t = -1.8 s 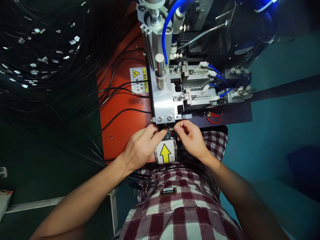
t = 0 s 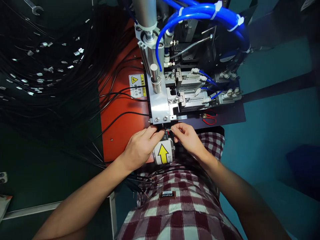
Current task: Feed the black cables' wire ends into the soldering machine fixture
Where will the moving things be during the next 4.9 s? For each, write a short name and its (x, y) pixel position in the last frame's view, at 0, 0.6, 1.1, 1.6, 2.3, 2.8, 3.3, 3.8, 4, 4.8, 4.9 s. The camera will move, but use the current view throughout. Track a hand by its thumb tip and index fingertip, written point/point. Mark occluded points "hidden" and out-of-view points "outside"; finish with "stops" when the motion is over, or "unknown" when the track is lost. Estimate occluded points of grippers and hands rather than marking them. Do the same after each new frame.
black cable with stripped wire ends: (166, 131) (165, 131) (165, 131) (164, 131) (166, 131) (166, 132) (166, 131) (166, 130) (167, 131) (151, 133) (152, 132)
left hand: (156, 139)/(163, 131) (158, 136)/(163, 131) (158, 136)/(163, 131) (158, 136)/(163, 131) (157, 136)/(163, 132) (157, 136)/(163, 131) (156, 137)/(164, 131) (158, 142)/(163, 131) (159, 141)/(166, 130) (145, 147)/(147, 133) (143, 147)/(146, 133)
right hand: (172, 126)/(172, 131) (172, 127)/(172, 129) (173, 127)/(172, 130) (168, 128)/(168, 131) (170, 125)/(171, 130) (168, 135)/(169, 139) (171, 130)/(173, 133) (169, 126)/(171, 131) (170, 126)/(171, 131) (170, 126)/(171, 130) (173, 125)/(172, 129)

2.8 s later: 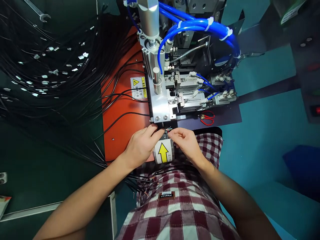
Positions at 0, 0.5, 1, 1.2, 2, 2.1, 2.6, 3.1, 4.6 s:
black cable with stripped wire ends: (166, 131) (166, 130) (166, 129) (166, 130) (151, 132) (152, 131) (112, 118) (124, 121) (124, 121)
black cable with stripped wire ends: hidden hidden hidden hidden hidden hidden hidden (135, 191) (172, 157)
left hand: (157, 135)/(163, 131) (156, 136)/(164, 130) (159, 141)/(163, 130) (159, 140)/(165, 129) (146, 146)/(148, 132) (144, 145)/(147, 132) (141, 126)/(145, 115) (135, 183)/(140, 181) (174, 159)/(174, 161)
right hand: (168, 134)/(169, 138) (171, 129)/(172, 132) (169, 125)/(171, 130) (170, 125)/(170, 130) (170, 125)/(170, 130) (172, 124)/(172, 129) (198, 134)/(194, 135) (200, 140)/(198, 142) (181, 152)/(177, 149)

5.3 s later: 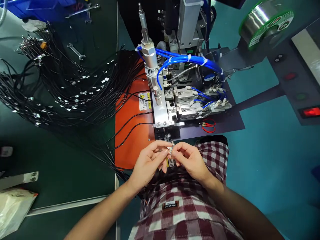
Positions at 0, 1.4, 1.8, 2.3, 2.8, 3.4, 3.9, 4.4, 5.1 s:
left hand: (169, 150)/(171, 145) (166, 146)/(165, 152) (167, 149)/(166, 150) (166, 150)/(166, 151) (165, 152)/(164, 151) (169, 157)/(168, 156) (165, 150)/(163, 151) stops
right hand: (171, 152)/(173, 155) (164, 154)/(167, 159) (170, 149)/(170, 150) (171, 150)/(169, 151) (171, 149)/(170, 154) (171, 149)/(171, 152) (168, 150)/(168, 151) (166, 150)/(168, 153) (164, 149)/(166, 153)

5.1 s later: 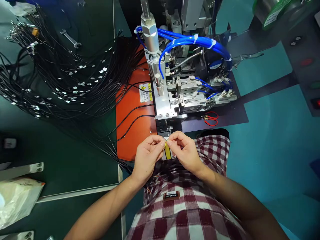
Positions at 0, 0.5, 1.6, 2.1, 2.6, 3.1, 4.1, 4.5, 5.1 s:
black cable with stripped wire ends: (166, 141) (166, 141) (169, 149) (167, 136) (169, 128) stops
left hand: (165, 141)/(164, 143) (165, 140)/(164, 142) (169, 148)/(168, 150) (164, 137)/(166, 137) (161, 132)/(167, 129) (162, 134)/(166, 129) (160, 135)/(166, 129) stops
right hand: (167, 141)/(169, 145) (169, 140)/(170, 143) (173, 149)/(175, 155) (174, 130)/(177, 135) (172, 124)/(174, 129) stops

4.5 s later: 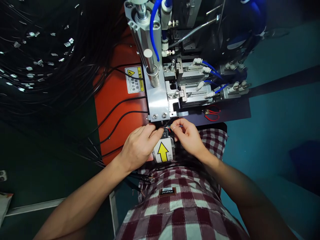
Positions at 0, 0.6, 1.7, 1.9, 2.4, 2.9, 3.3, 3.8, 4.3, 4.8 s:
right hand: (171, 125)/(172, 129) (170, 124)/(172, 129) (173, 124)/(173, 128) (174, 124)/(174, 128) (167, 125)/(170, 128) (172, 123)/(172, 128) (171, 132)/(171, 135) (171, 126)/(173, 130) (169, 121)/(173, 130) (170, 122)/(174, 131)

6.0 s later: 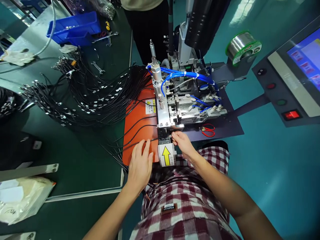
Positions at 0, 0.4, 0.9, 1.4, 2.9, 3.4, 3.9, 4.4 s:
black cable with stripped wire ends: (156, 139) (154, 138) (138, 130) stops
black cable with stripped wire ends: hidden hidden hidden (135, 183) (168, 147) (167, 146) stops
left hand: (149, 153)/(150, 140) (148, 151)/(150, 139) (145, 157)/(149, 157) (131, 176)/(138, 174) (168, 148)/(167, 151) (167, 147)/(166, 151) (165, 146)/(164, 149) (167, 146)/(163, 149)
right hand: (171, 132)/(174, 138) (184, 132)/(181, 137) (200, 141)/(198, 144) (193, 145)/(193, 150) (175, 143)/(175, 147) (174, 147)/(173, 148) (170, 162)/(168, 144) (169, 144)/(169, 147)

